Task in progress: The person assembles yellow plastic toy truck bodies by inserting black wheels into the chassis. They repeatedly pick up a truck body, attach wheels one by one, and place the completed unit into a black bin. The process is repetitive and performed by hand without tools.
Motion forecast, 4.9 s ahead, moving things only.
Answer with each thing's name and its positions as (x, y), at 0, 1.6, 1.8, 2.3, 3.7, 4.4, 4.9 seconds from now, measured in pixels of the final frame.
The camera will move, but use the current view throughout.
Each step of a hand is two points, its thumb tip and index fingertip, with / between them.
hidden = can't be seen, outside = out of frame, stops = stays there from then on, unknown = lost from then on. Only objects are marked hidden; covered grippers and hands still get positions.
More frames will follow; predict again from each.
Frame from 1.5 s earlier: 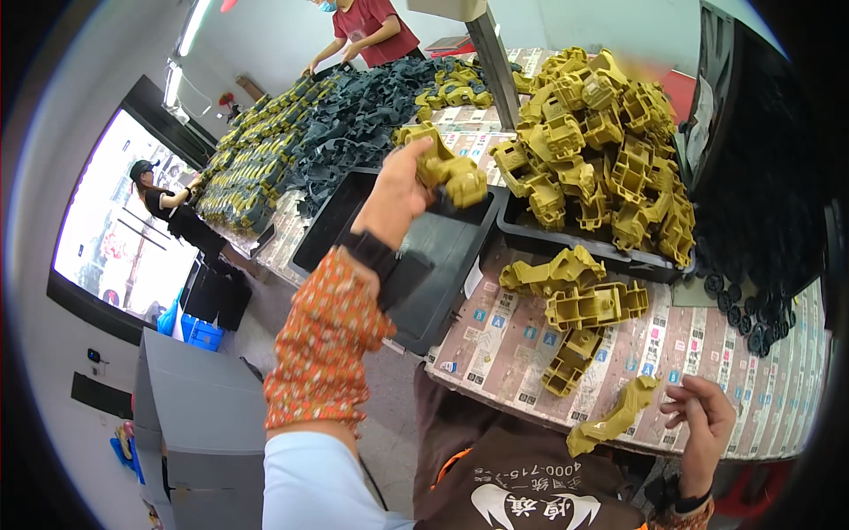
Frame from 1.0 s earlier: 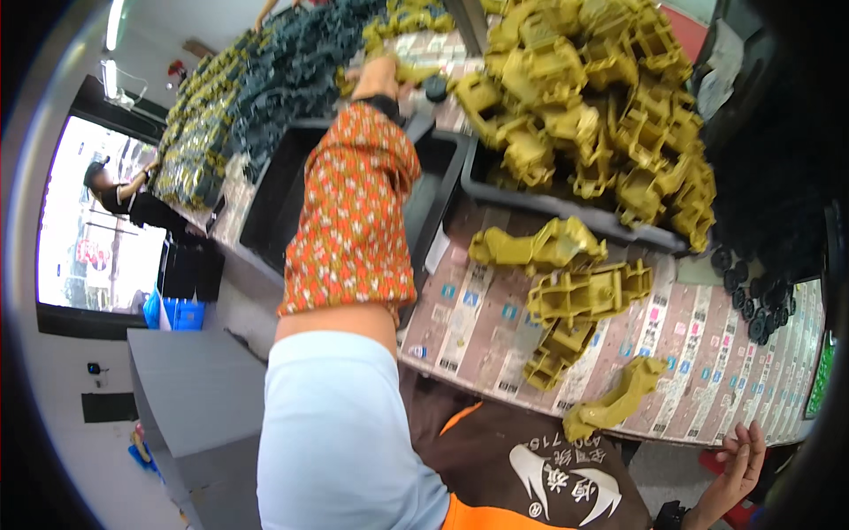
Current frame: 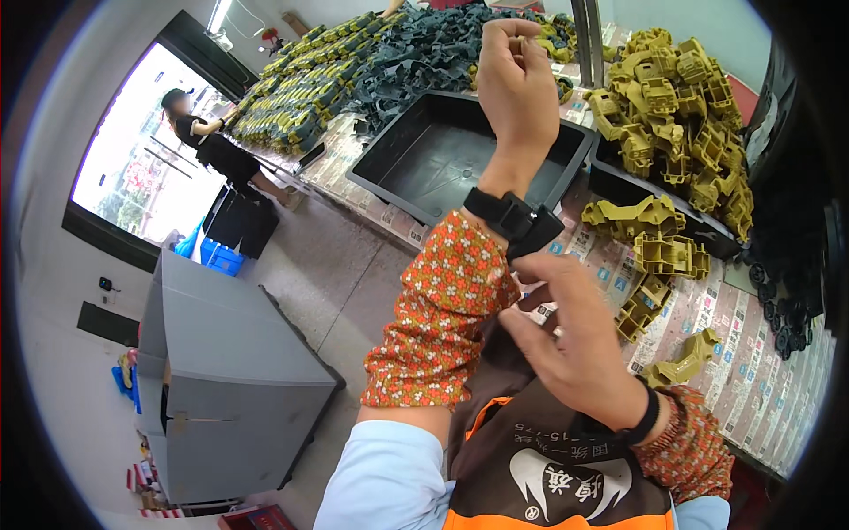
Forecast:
left hand: (531, 42)/(532, 34) (227, 285)/(215, 309) (285, 217)/(273, 232) (308, 216)/(296, 224) (435, 178)/(416, 161) (575, 297)/(585, 285) (627, 353)/(636, 346)
right hand: (510, 318)/(522, 274) (466, 425)/(454, 368) (439, 413)/(433, 375) (453, 399)/(441, 384) (533, 346)/(528, 326) (599, 400)/(607, 391) (663, 376)/(668, 347)

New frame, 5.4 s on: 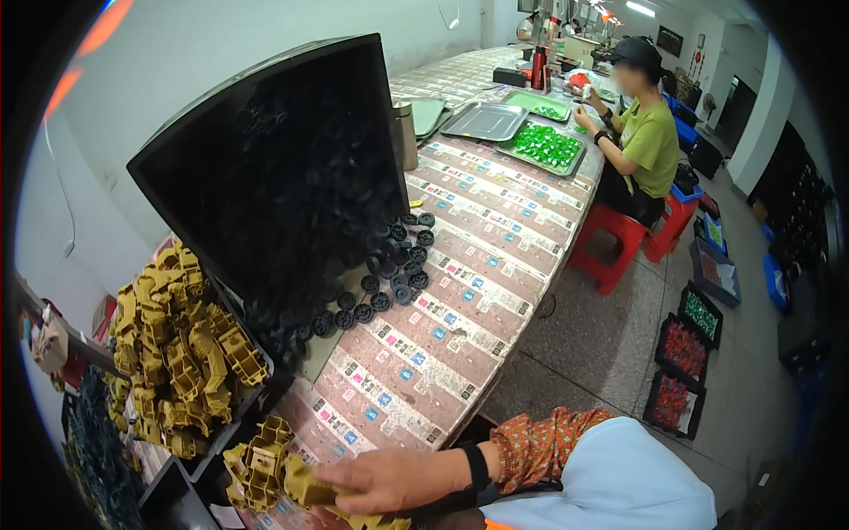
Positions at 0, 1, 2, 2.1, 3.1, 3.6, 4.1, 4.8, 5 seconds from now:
yellow toy truck body: (332, 497) (320, 428) (349, 406) (350, 406) (350, 397) (320, 492) (301, 527) outside outside
left hand: (311, 514)/(319, 487) (238, 485)/(226, 450) unknown
right hand: (350, 505)/(320, 484) (361, 461)/(334, 420) (372, 411)/(359, 392) (372, 411)/(359, 391) (385, 429)/(366, 401) (370, 519)/(326, 481) (352, 311)/(344, 301) (412, 207)/(391, 195) (626, 144)/(639, 141)

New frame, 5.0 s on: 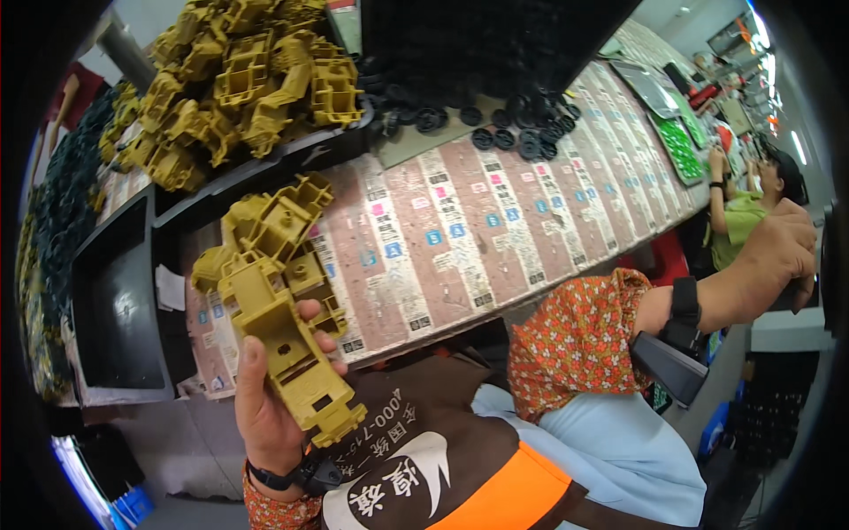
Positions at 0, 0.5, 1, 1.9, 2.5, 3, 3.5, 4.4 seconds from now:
yellow toy truck body: (289, 347) (258, 352) (286, 362) (299, 358) (325, 371) (264, 366) (241, 349) (238, 348)
black toy wheel: hidden (367, 280) (293, 290) (296, 310) (330, 329) (263, 306) (216, 286) (213, 297)
black toy wheel: hidden hidden hidden hidden hidden hidden (412, 187) (316, 351)
left hand: (242, 334)/(283, 292) (214, 345)/(255, 283) (250, 349)/(275, 316) (291, 350)/(254, 307) (328, 372)/(290, 321) (242, 355)/(262, 306) (219, 329)/(227, 288) (247, 335)/(212, 303)
right hand: (795, 218)/(805, 226) (375, 293)/(351, 274) (305, 301)/(285, 279) (332, 337)/(295, 288) (364, 371)/(325, 310) (454, 115)/(454, 106) (410, 200)/(402, 181) (350, 372)/(313, 334)

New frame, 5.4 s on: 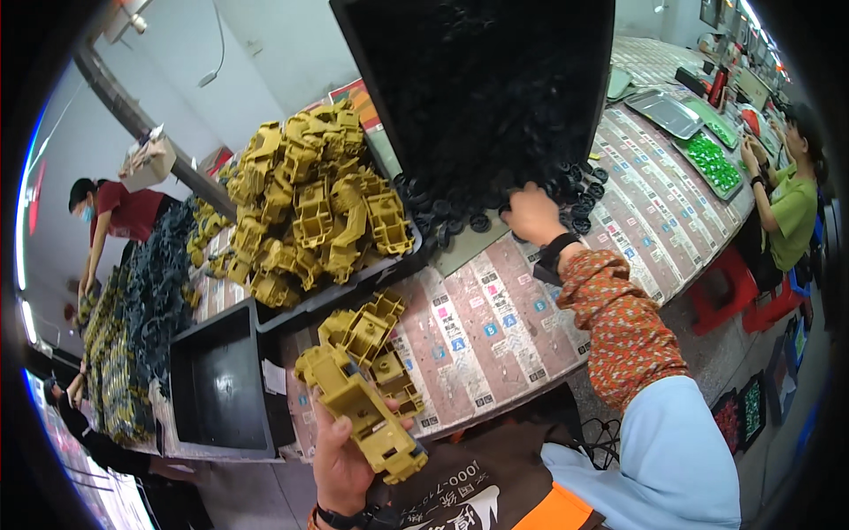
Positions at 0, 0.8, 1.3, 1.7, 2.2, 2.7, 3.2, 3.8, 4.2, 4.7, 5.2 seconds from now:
yellow toy truck body: (361, 411) (433, 383) (388, 407) (398, 425) (405, 430) (417, 431) (407, 427) (329, 409) (337, 408) (332, 415) (286, 398)
black toy wheel: (419, 453) (400, 412) (387, 411) (378, 410) (367, 409) (377, 413) (368, 394) (316, 400) (280, 403) (282, 416) hidden
black toy wheel: hidden (464, 329) (432, 408) (407, 370) (406, 381) (423, 400) (407, 383) (300, 361) (303, 367) (303, 380) (246, 350)
black toy wheel: hidden hidden hidden hidden hidden hidden hidden (515, 252) (389, 405) (378, 415) hidden
left hand: (345, 420)/(341, 374) (344, 391)/(401, 361) (370, 407)/(386, 385) (391, 423)/(388, 394) (407, 422)/(364, 383) (429, 428)/(376, 382) (413, 417)/(383, 380) (308, 400)/(320, 369) (327, 402)/(325, 374) (331, 411)/(319, 386) (261, 392)/(261, 368)
right hand: (511, 213)/(515, 203) (457, 337)/(456, 331) (431, 418)/(420, 405) (408, 377)/(397, 360) (421, 394)/(396, 365) (445, 425)/(415, 373) (467, 322)/(448, 315) (520, 256)/(510, 242) (398, 415)/(382, 395) (421, 440)/(374, 400) (401, 421)/(357, 392)

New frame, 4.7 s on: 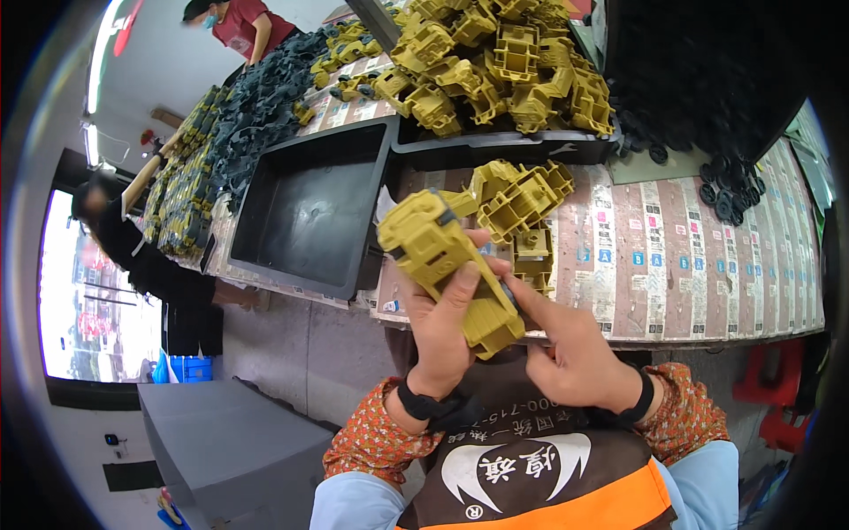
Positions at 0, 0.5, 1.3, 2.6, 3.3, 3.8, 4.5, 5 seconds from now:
yellow toy truck body: (450, 273) (406, 233) (368, 103) stops
yellow toy truck body: (478, 189) (478, 189) (478, 189) (439, 190) (413, 256) (466, 277) (469, 305) (505, 331)
black toy wheel: (447, 216) (386, 155) hidden hidden hidden hidden hidden hidden
black toy wheel: hidden hidden hidden hidden hidden (639, 247) (621, 271) (543, 290)
left hand: (469, 265)/(460, 231) (389, 210)/(391, 186) (334, 78)/(334, 85) (432, 228)/(418, 198) (371, 247)/(436, 215) (473, 293)/(479, 231) (465, 320)/(478, 278) (516, 321)/(499, 283)
right hand: (540, 341)/(513, 273) (535, 310)/(503, 256) (631, 297)/(625, 269) (654, 294)/(647, 270) (665, 169)/(658, 147) (643, 264)/(634, 231) (626, 288)/(621, 255) (552, 315)/(542, 267)

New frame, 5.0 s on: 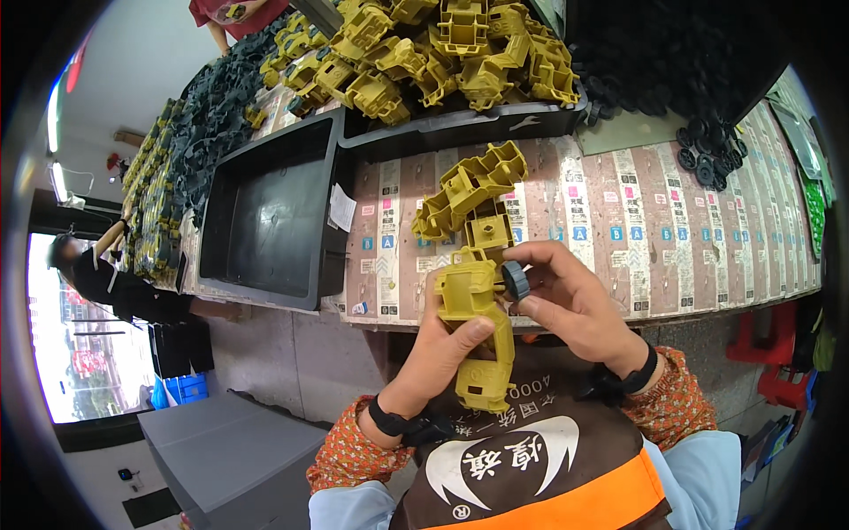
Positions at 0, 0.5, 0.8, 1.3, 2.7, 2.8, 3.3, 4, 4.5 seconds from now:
yellow toy truck body: (478, 329) (493, 328) (493, 328) (507, 316) (441, 262) (444, 262) (487, 252) (523, 248) (467, 274)
black toy wheel: (515, 280) (519, 287) (514, 296) (532, 273) (442, 212) (449, 216) hidden hidden hidden
black toy wheel: hidden hidden hidden hidden (509, 292) (508, 294) (495, 275) (472, 244) hidden
left hand: (488, 317)/(468, 274) (516, 329)/(474, 278) (516, 327)/(476, 281) (524, 308)/(499, 262) (477, 264)/(451, 235) (479, 264)/(452, 235) (521, 276)/(481, 233) (524, 280)/(469, 191) (467, 245)/(475, 214)
right hand: (527, 306)/(511, 255) (530, 320)/(518, 262) (544, 341)/(514, 268) (613, 243)/(588, 218) (530, 314)/(517, 281) (532, 316)/(517, 283) (553, 318)/(522, 295) (591, 273)/(574, 251) (702, 185)/(703, 163)

